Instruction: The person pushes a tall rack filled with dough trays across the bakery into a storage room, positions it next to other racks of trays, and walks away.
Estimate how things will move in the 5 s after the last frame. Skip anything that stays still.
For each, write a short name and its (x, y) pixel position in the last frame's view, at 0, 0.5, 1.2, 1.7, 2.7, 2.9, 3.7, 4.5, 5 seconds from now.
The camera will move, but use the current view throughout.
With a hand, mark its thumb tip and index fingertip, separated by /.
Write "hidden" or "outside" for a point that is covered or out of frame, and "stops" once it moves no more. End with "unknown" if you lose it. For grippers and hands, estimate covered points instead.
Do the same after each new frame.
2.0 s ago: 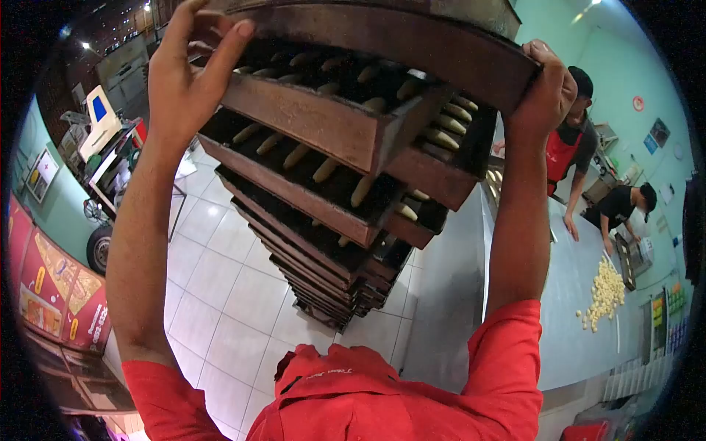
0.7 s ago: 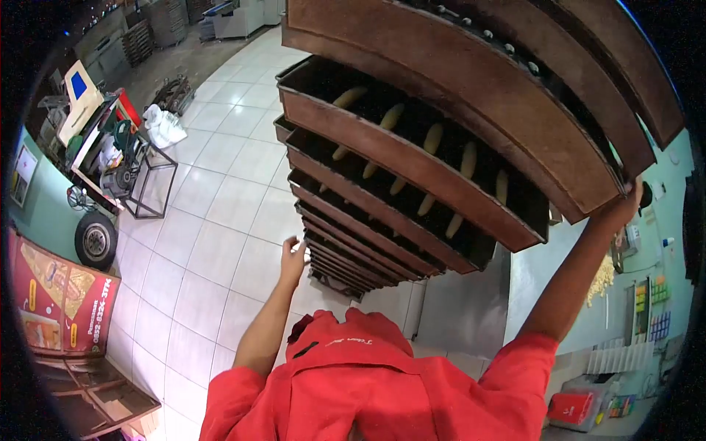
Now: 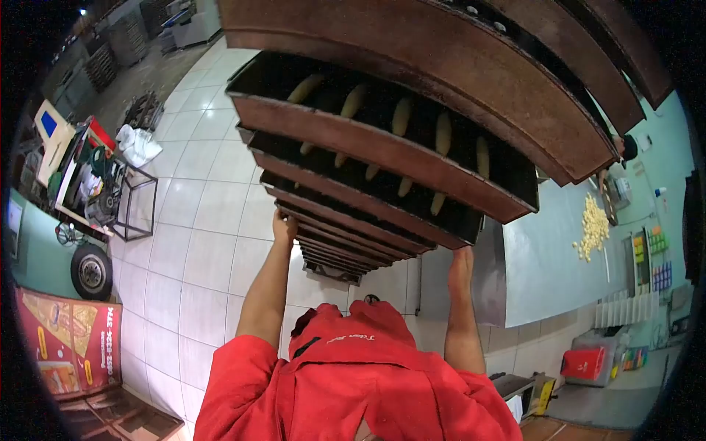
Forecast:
tall wheeled stack of dough trays: (381, 165) (400, 178) (380, 155) (327, 168) (214, 170) (201, 162) (193, 121) (182, 85) (178, 70)
left hand: (292, 214)/(289, 207) (313, 249)/(315, 249) (325, 281)/(336, 276) (300, 284)/(302, 282) (239, 273)/(230, 279) (230, 266)/(223, 271) (188, 200)/(186, 205) (166, 142)/(167, 149) (164, 114)/(166, 122)
right hand: (460, 241)/(453, 232) (453, 254)/(457, 240) (472, 226)/(468, 215) (438, 204)/(435, 192) (335, 199)/(326, 157) (314, 185)/(308, 144) (241, 141)/(242, 110) (212, 98)/(218, 79) (202, 68)/(208, 63)

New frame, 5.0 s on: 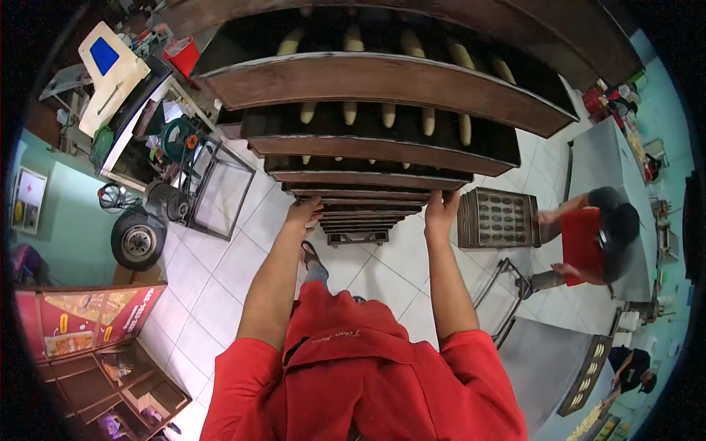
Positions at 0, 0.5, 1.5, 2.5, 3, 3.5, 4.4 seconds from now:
tall wheeled stack of dough trays: (375, 127) (372, 55) outside outside outside outside outside
left hand: (320, 196)/(317, 201) (321, 129)/(320, 131) (299, 68)/(299, 74) (262, 53)/(262, 59) (259, 54)/(261, 59) (266, 31)/(266, 33) outside
right hand: (434, 188)/(444, 179) (415, 101)/(419, 100) (365, 5)/(388, 9) outside outside outside outside

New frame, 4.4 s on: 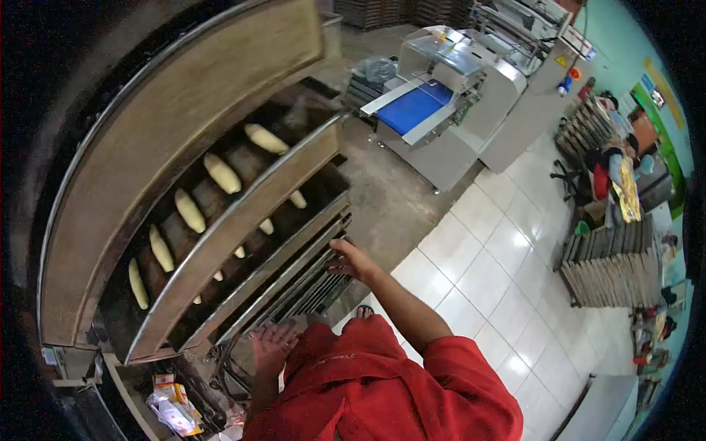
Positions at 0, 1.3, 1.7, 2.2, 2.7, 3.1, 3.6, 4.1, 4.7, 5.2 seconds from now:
tall wheeled stack of dough trays: (237, 209) (177, 110) (180, 90) (185, 83) (188, 81) (198, 81) (210, 77) (220, 69) (227, 61) (242, 50)
left hand: (252, 332)/(275, 323) (176, 165)/(182, 175) (181, 135)/(187, 140) (185, 111)/(188, 115) (195, 104)/(198, 107) (198, 103)/(203, 108) (215, 103)/(214, 110) (221, 94)/(224, 101) (224, 84)/(223, 96) (242, 74)/(241, 83)
right hand: (335, 243)/(334, 240) (232, 119)/(234, 123) (227, 86)/(233, 95) (226, 76)/(226, 81) (227, 65)/(229, 70) (232, 67)/(234, 71) (248, 64)/(249, 69) (260, 66)/(263, 73) (251, 66)/(250, 71) (259, 54)/(260, 58)

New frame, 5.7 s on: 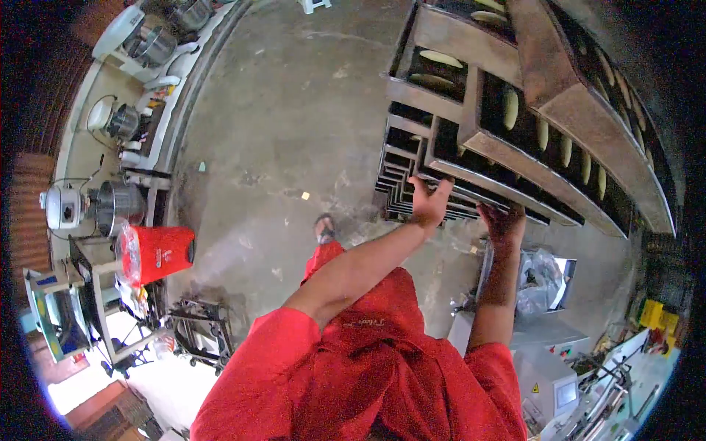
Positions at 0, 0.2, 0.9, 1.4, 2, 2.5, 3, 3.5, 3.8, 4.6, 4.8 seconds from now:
tall wheeled stack of dough trays: (507, 132) (510, 131) (512, 113) (470, 85) (453, 81) (449, 83) (486, 91) (540, 106) (533, 87) (541, 101) (541, 89)
left hand: (445, 181)/(434, 172) (459, 173)/(447, 165) (282, 258)/(284, 251) (233, 252)/(234, 253) (222, 200)/(221, 199) (222, 227)/(224, 230) (239, 152)/(242, 153) (377, 143)/(378, 142) (428, 92)/(429, 95) (435, 97)/(435, 96) (444, 89)/(449, 89)
right hand: (511, 197)/(503, 189) (513, 194)/(510, 187) (514, 179)/(521, 170) (495, 149)/(493, 150) (473, 128)/(482, 137) (477, 129)/(494, 142) (493, 151)/(523, 155) (516, 159)/(535, 157) (519, 153)/(540, 146) (524, 146)/(542, 142) (532, 136)/(548, 134)

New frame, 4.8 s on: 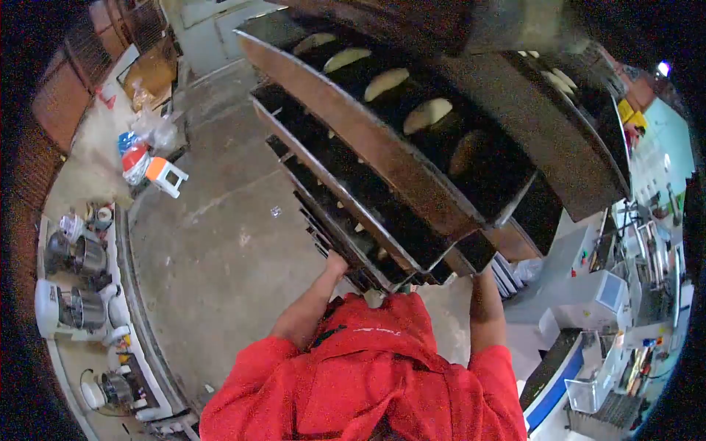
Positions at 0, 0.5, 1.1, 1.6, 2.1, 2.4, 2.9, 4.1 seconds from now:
tall wheeled stack of dough trays: (425, 176) (402, 156) (354, 129) (334, 105) (320, 56) (291, 53) (271, 70) (250, 61)
left hand: (350, 248)/(352, 242) (346, 240)/(342, 234) (320, 207)/(318, 204) (327, 208)/(327, 209) (343, 120)/(343, 127) (306, 102)/(303, 114) (276, 112)/(272, 121) (235, 90)/(237, 99)
right hand: (452, 244)/(461, 222) (443, 207)/(450, 190) (410, 162)/(411, 149) (413, 120)/(409, 111) (388, 92)/(383, 85) (352, 78)/(349, 72) (318, 84)/(315, 76) (282, 71)/(284, 68)

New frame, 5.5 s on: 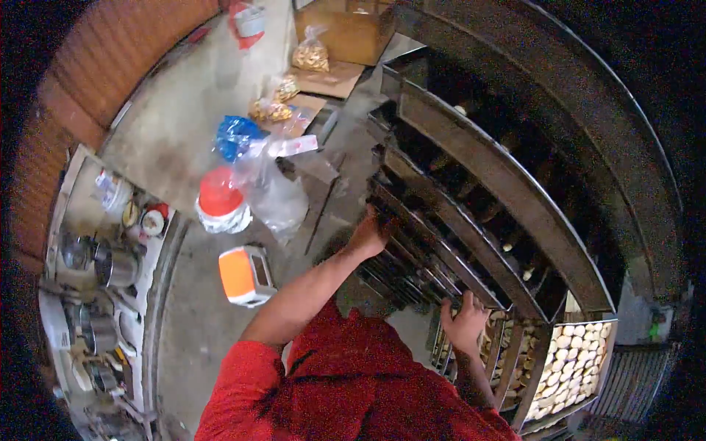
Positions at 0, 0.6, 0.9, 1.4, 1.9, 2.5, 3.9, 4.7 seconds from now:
tall wheeled stack of dough trays: (485, 209) (517, 133) (521, 118) (527, 115) (540, 98) (542, 93) (532, 92) (575, 114)
left hand: (393, 222)/(383, 201) (428, 145)/(414, 137) (438, 122)/(435, 115) (453, 98)/(452, 101) (482, 83)/(485, 89) (499, 74)/(500, 77) (493, 73)/(494, 74) (542, 96)/(538, 100)
right hand: (451, 301)/(467, 291) (461, 213)/(479, 215) (455, 164)/(466, 173) (463, 125)/(470, 136) (488, 104)/(495, 109) (500, 89)/(512, 89) (494, 106)/(499, 111) (552, 118)/(559, 124)

